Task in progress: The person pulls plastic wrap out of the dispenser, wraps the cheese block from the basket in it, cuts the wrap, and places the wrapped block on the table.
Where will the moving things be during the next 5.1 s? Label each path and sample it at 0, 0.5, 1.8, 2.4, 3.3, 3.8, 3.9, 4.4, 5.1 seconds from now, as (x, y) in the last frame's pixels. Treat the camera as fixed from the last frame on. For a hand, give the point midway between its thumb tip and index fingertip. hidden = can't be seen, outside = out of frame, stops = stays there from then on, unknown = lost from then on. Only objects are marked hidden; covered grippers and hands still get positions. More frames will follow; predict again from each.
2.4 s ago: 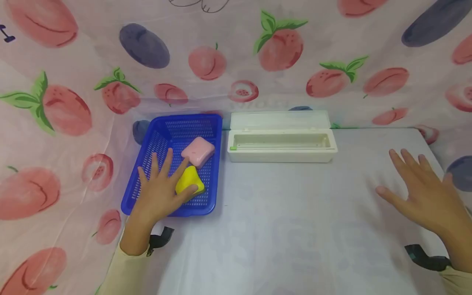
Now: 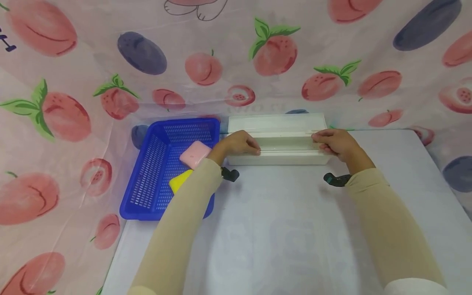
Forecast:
clear plastic wrap: (283, 146) (284, 144) (277, 141) (276, 136) (278, 131) (278, 129) (278, 128) (282, 121) (283, 119)
left hand: (261, 152) (258, 147) (240, 145) (238, 132) (241, 120) (236, 119) (237, 119) (238, 108) (234, 108)
right hand: (313, 136) (317, 134) (317, 131) (321, 121) (326, 111) (329, 105) (330, 104) (341, 91) (357, 87)

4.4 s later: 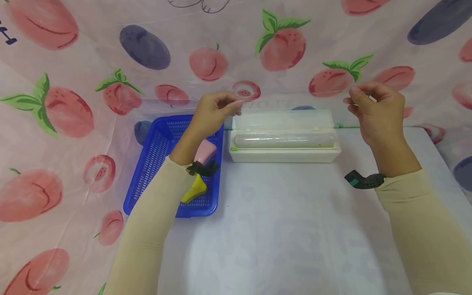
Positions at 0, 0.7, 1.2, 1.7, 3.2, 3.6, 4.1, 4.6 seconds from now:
clear plastic wrap: (290, 119) (292, 117) (296, 117) (298, 131) (287, 194) stops
left hand: (243, 105) (239, 104) (235, 101) (231, 124) (248, 243) (247, 245) (247, 245) (243, 236)
right hand: (352, 87) (370, 83) (390, 82) unknown

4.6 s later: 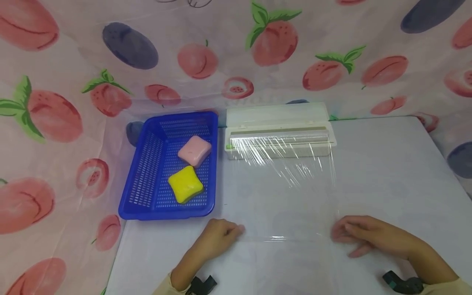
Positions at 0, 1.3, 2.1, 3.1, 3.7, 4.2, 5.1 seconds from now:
left hand: (241, 234) (238, 235) (235, 226) (234, 229) (195, 208) (183, 174) (182, 178)
right hand: (341, 228) (336, 234) (332, 219) (333, 222) (326, 213) stops

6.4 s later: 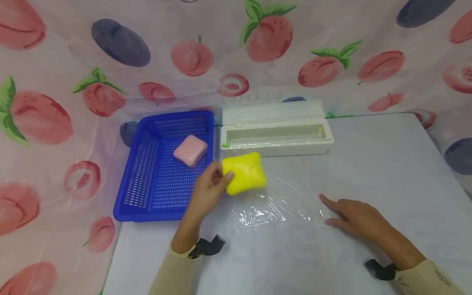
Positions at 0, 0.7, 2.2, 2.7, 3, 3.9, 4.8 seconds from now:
yellow cheese block: (244, 173) (282, 186) stops
left hand: (229, 174) (270, 184) (264, 204) (246, 228) (244, 231) (242, 230) (240, 207)
right hand: (324, 210) (323, 212) (323, 211) (323, 210) (322, 223) (325, 226) (329, 207)

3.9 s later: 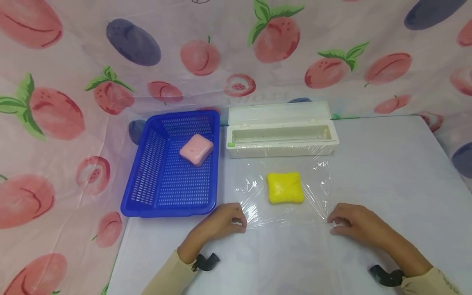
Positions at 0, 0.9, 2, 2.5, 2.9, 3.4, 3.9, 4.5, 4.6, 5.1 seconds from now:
yellow cheese block: (285, 188) (285, 188) (285, 188) (284, 184) (285, 185) (284, 185) (283, 177) (284, 160) stops
clear plastic wrap: (283, 188) (284, 182) (285, 178) (284, 177) (283, 177) (283, 177) (283, 169) (284, 158) stops
left hand: (247, 228) (244, 206) (248, 188) (281, 196) (275, 195) (274, 196) (273, 175) (277, 161) stops
right hand: (330, 226) (334, 208) (331, 192) (295, 200) (298, 199) (297, 197) (294, 176) (293, 157) stops

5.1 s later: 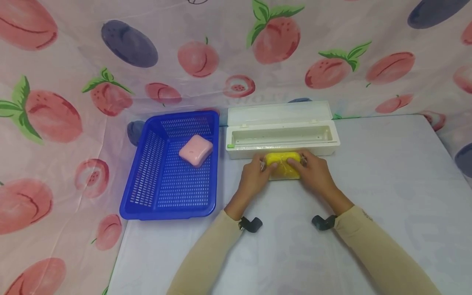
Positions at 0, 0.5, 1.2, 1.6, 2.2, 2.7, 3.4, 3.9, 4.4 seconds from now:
left hand: (273, 162) (273, 162) (276, 160) (267, 160) (236, 151) stops
right hand: (292, 158) (294, 157) (291, 159) (292, 158) (260, 139) (234, 137) (234, 146) (236, 144) (238, 144)

